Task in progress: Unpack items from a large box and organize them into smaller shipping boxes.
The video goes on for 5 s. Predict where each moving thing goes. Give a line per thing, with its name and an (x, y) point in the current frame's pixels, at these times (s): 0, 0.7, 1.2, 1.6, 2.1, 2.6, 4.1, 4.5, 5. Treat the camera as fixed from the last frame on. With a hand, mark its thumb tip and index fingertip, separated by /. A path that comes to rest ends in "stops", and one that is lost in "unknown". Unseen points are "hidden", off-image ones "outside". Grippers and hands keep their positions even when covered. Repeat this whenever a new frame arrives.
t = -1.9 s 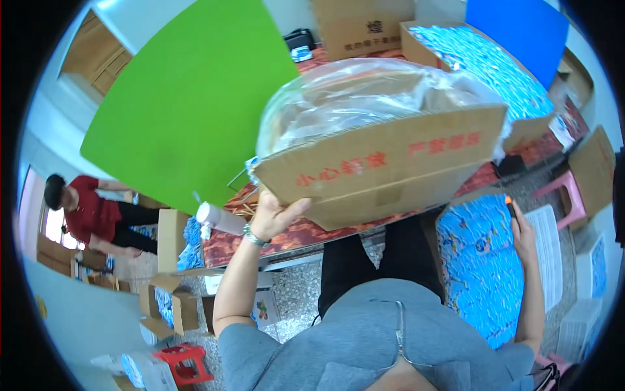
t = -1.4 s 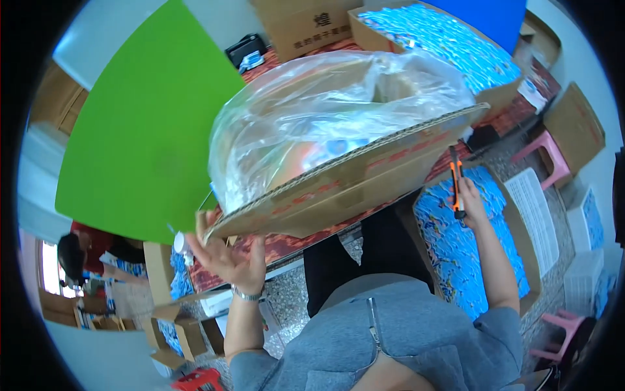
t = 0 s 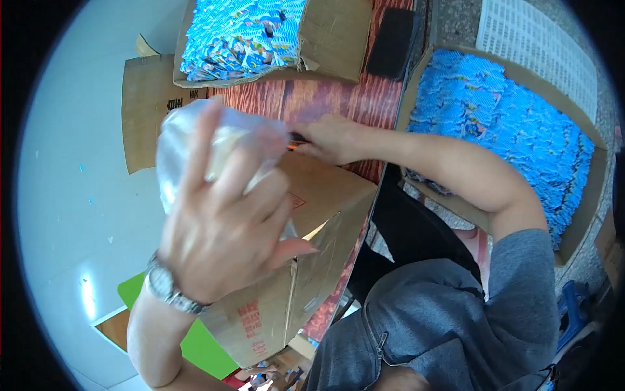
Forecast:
large cardboard box with plastic liner: (293, 230) (253, 221) (256, 228) (254, 234) (256, 234) (256, 240) (264, 236) (271, 228) (267, 236)
orange and black utility knife: (301, 140) (289, 152) (284, 152) (286, 152) (299, 155) (310, 164) (373, 201) (397, 221) (391, 208)
left hand: (316, 252)/(277, 202) (286, 347)/(270, 305) (265, 341)/(260, 314) (264, 334)/(257, 312) (263, 327)/(258, 310) (260, 331)/(255, 314) (261, 325)/(256, 296) (264, 306)/(259, 278) (255, 309)/(237, 290)
right hand: (304, 154)/(294, 141) (284, 154)/(277, 155) (279, 152)/(269, 157) (278, 153)/(271, 159) (291, 156)/(281, 160) (300, 166)/(290, 168) (375, 204)/(348, 188) (399, 226)/(371, 209) (400, 225)/(386, 185)

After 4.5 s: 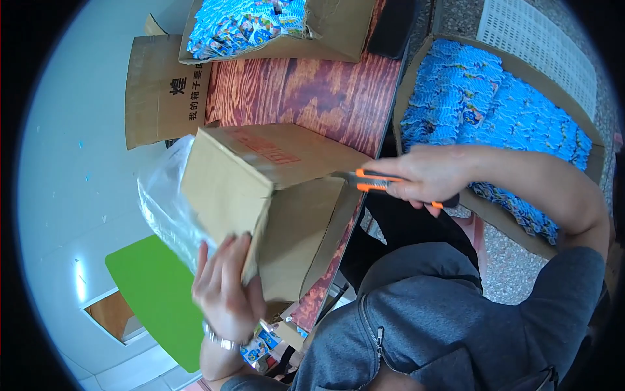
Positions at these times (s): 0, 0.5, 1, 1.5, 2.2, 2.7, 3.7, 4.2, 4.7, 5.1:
large cardboard box with plastic liner: (264, 200) (261, 205) (275, 211) (272, 205) (261, 186) (261, 186) (260, 142) (263, 140) (246, 150) (238, 163)
orange and black utility knife: (393, 185) (386, 172) (381, 216) (390, 201) hidden hidden hidden hidden hidden hidden
left hand: (249, 268)/(246, 234) (239, 267)/(221, 241) (236, 319)/(237, 311) (245, 261)/(250, 251) (278, 256)/(283, 241) (243, 250)/(241, 248) (313, 216)/(314, 191) (306, 219)/(306, 202) (221, 230)/(225, 212) (223, 243)/(222, 232)
right hand: (395, 188)/(366, 173) (396, 189)/(381, 149) (376, 200)/(370, 174) (375, 185)/(368, 169) (269, 130)/(263, 113) (330, 207)/(328, 181) (278, 68)/(270, 57) (374, 107)/(369, 99) (362, 133)/(350, 130) (349, 135)/(335, 138)

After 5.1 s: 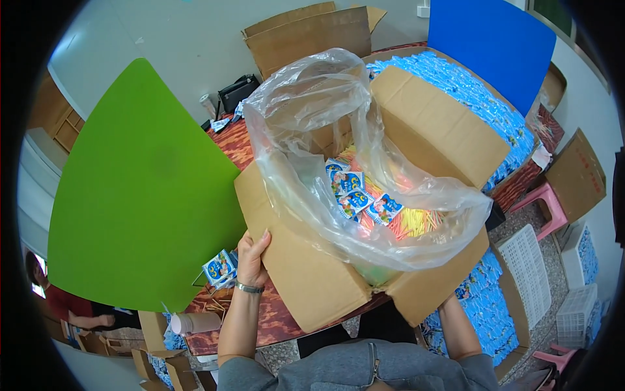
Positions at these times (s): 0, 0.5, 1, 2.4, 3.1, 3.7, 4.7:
large cardboard box with plastic liner: (366, 200) (363, 187) (365, 172) (377, 179) (346, 197) (326, 195) (329, 196)
orange and black utility knife: hidden hidden (452, 226) (439, 216) (446, 225) (447, 230) (456, 226)
left hand: (267, 231)/(269, 219) (307, 287)/(316, 278) (434, 272)/(443, 258) (380, 283)/(398, 252) (345, 317)/(354, 292) (326, 314)/(338, 289) (322, 312)/(343, 292)
right hand: (431, 258)/(415, 250) (447, 220)/(431, 213) (458, 193)/(461, 184) (436, 228)/(444, 209) (444, 244)/(448, 219) (447, 249)/(454, 222) (461, 237)/(454, 221)

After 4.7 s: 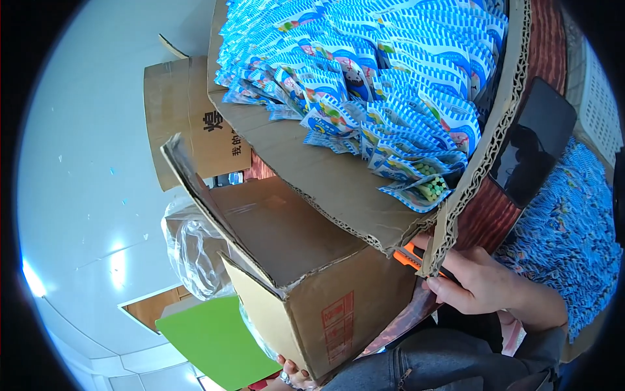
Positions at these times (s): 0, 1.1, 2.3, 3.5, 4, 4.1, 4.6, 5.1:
large cardboard box with plastic liner: (293, 269) (309, 255) (299, 253) (300, 259) (307, 234) (302, 236) (291, 267) (285, 268)
orange and black utility knife: (420, 262) (420, 278) (403, 334) (426, 341) (427, 319) (426, 317) (431, 316) hidden
left hand: (328, 368)/(319, 364) (343, 358)/(325, 357) (338, 354)/(326, 353) (297, 308)/(299, 298) (288, 236)/(288, 224) (289, 237)/(288, 225) (289, 244)/(289, 229) (307, 288)/(307, 272)
right hand: (433, 285)/(419, 244) (423, 293)/(415, 239) (399, 343)/(404, 312) (422, 348)/(426, 332) (424, 327)/(427, 309) (422, 324)/(425, 305) (422, 318)/(425, 298) (433, 312)/(452, 269)

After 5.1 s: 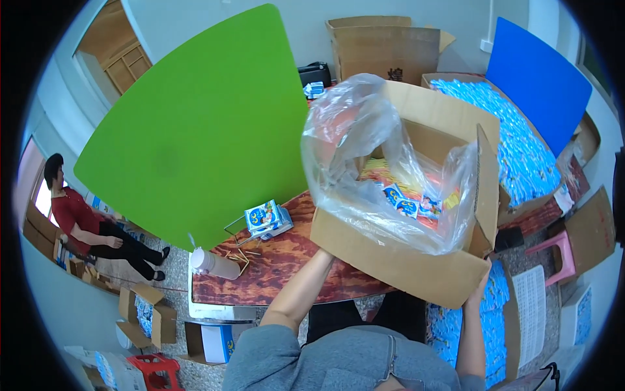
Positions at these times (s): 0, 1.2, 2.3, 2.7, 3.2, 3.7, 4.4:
large cardboard box with plastic liner: (405, 191) (419, 185) (561, 254) (540, 217) (525, 192) (533, 194) (488, 200)
orange and black utility knife: hidden (485, 230) (471, 237) (468, 234) (482, 230) (480, 235) (462, 233)
left hand: (348, 213)/(356, 204) (299, 206)/(326, 210) (432, 226)/(457, 204) (418, 210)/(441, 166) (412, 208)/(441, 169) (405, 201)/(425, 161) (407, 181)/(437, 149)
right hand: (469, 266)/(483, 252) (471, 241)/(477, 231) (469, 244)/(471, 233) (466, 244)/(472, 228) (484, 240)/(482, 218) (484, 239)/(480, 220) (462, 233)/(474, 221)

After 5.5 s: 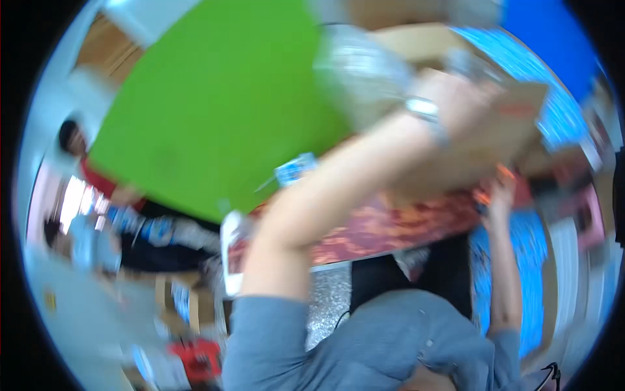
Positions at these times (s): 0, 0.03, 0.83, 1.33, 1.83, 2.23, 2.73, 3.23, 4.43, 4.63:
large cardboard box with plastic liner: (435, 117) (433, 115) (413, 120) (433, 135) (430, 135) (429, 137) (419, 141) (420, 144) (352, 114) (352, 114)
orange and black utility knife: (491, 191) (490, 191) (491, 211) (475, 207) (462, 212) (446, 220) (419, 227) (391, 233) (430, 262) (465, 261)
left hand: (468, 111)/(479, 91) (474, 116)/(482, 99) (499, 155)/(494, 151) (461, 158)/(496, 128) (460, 156)/(494, 126) (463, 153)/(492, 124) (470, 138)/(484, 127) (485, 138)/(472, 131) (454, 175)/(477, 154) (267, 158)/(278, 141)
right hand: (489, 175)/(494, 164) (491, 178)/(494, 167) (495, 200)/(500, 189) (474, 201)/(490, 192) (460, 208)/(480, 199) (445, 214)/(466, 203) (414, 224)/(439, 210) (388, 232)/(417, 220) (422, 271)/(437, 251) (463, 253)/(466, 249)

